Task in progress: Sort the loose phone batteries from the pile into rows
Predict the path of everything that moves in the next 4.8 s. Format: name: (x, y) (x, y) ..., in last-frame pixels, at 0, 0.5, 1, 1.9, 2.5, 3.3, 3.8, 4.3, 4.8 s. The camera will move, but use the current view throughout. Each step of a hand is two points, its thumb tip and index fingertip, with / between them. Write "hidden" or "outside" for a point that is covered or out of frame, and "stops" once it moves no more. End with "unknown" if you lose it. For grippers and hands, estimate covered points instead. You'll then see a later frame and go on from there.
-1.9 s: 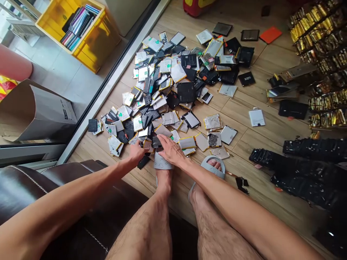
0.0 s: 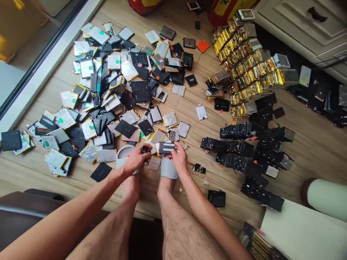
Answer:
handful of black phone batteries: (146, 152) (147, 166) (144, 160) (139, 149) (138, 146) (141, 146) (139, 145) (131, 141) (122, 136)
black phone battery with white label: (166, 148) (159, 159) (158, 158) hidden hidden hidden hidden hidden hidden
left hand: (150, 155)/(150, 148) (157, 154)/(156, 158) unknown
right hand: (172, 149)/(173, 141) (160, 166)/(162, 154) (165, 155)/(163, 157) (146, 130)/(148, 123) (140, 143)/(138, 145) (145, 147)/(146, 144) (141, 148)/(140, 146) (138, 147)/(139, 143) (145, 152)/(145, 149)

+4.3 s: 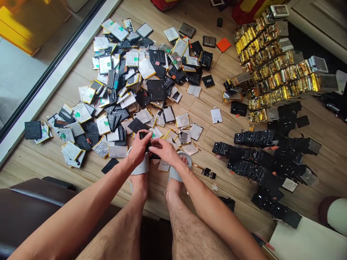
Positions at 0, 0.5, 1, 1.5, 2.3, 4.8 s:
handful of black phone batteries: (146, 141) (137, 135) (118, 128) (126, 130) (151, 142) (96, 142)
left hand: (152, 132)/(147, 132) (129, 123)/(141, 127) (110, 115)/(116, 119) (133, 128)/(126, 124) (157, 137)/(153, 133) (108, 143)/(104, 138)
right hand: (152, 147)/(153, 143) (157, 152)/(157, 149) (165, 139)/(165, 137) (143, 131)/(145, 127) (153, 151)/(152, 141) unknown

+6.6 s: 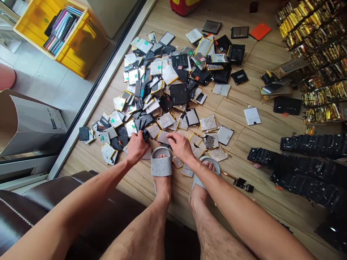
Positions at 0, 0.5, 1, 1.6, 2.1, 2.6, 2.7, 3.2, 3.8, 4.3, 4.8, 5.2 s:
handful of black phone batteries: (142, 137) (118, 137) (143, 146) (178, 159) (176, 158) (179, 160) (180, 161) (183, 160) (180, 156) (180, 159) (177, 159) (176, 158)
left hand: (144, 143)/(142, 134) (129, 135)/(125, 137) unknown
right hand: (171, 139)/(166, 137) (164, 149)/(160, 149) (160, 150)/(159, 144) (191, 158)/(194, 146) (198, 164)/(199, 150) (190, 159)/(191, 155) (190, 159)/(189, 156) (196, 155)/(192, 152) (192, 157)/(190, 150) (185, 160)/(187, 157) (187, 161)/(188, 154) (189, 155)/(195, 144)

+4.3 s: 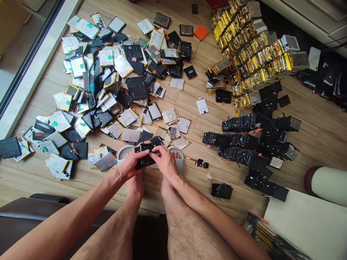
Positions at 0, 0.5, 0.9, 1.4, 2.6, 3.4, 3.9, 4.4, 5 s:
handful of black phone batteries: (144, 155) (141, 156) (141, 154) (143, 156) (142, 155) (143, 152) (146, 153) (145, 158) (147, 165)
black phone battery with printed text: hidden (155, 143) (155, 143) (163, 141) (159, 153) (153, 148) (153, 151) (160, 152) (164, 161)
left hand: (150, 150)/(149, 143) (148, 149)/(142, 146) (145, 150)/(144, 142) (147, 150)/(147, 143) (148, 151)/(148, 141) (148, 150)/(147, 137) (150, 151)/(150, 141) (153, 151)/(151, 145) (160, 162)/(156, 159)
right hand: (150, 154)/(152, 151) (152, 155)/(153, 148) (156, 149)/(160, 137) (166, 144)/(165, 143) (164, 148)/(165, 148) (155, 154)/(157, 151) (157, 154)/(157, 153) (160, 154)/(161, 148) (161, 158)/(162, 157)

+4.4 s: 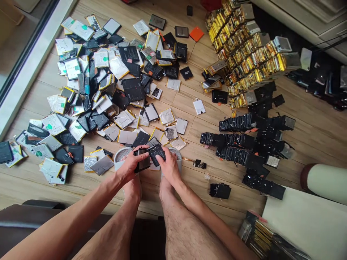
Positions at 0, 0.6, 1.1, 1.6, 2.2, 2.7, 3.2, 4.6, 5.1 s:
handful of black phone batteries: (142, 160) (145, 168) (159, 176) (158, 179) (157, 180) (155, 180) (154, 172) (168, 167) (287, 178)
black phone battery with printed text: (157, 154) (161, 163) (168, 161) (218, 145) (218, 139) (215, 137) (213, 138) hidden hidden
left hand: (150, 153)/(148, 147) (157, 164)/(153, 161) (169, 168)/(161, 165) (171, 171)/(164, 170) (169, 173)/(162, 172) (169, 174)/(162, 174) (157, 160)/(160, 159) unknown
right hand: (157, 156)/(158, 149) (159, 160)/(159, 159) (177, 160)/(173, 158) (228, 145)/(226, 141) (227, 141)/(227, 136) (210, 140)/(226, 129) (208, 137)/(215, 133) (159, 179)/(167, 164) (270, 185)/(278, 163)

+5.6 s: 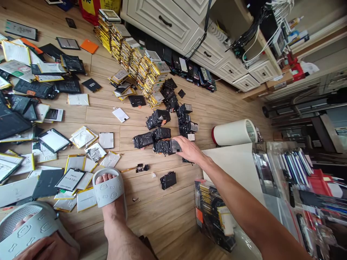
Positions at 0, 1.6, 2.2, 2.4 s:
left hand: (117, 180)/(119, 179) (119, 182)/(121, 177) (54, 240)/(53, 251) (34, 236)/(25, 256)
right hand: (179, 151)/(171, 139) (175, 152)/(167, 136) (163, 166)/(163, 165) (108, 193)/(105, 193)

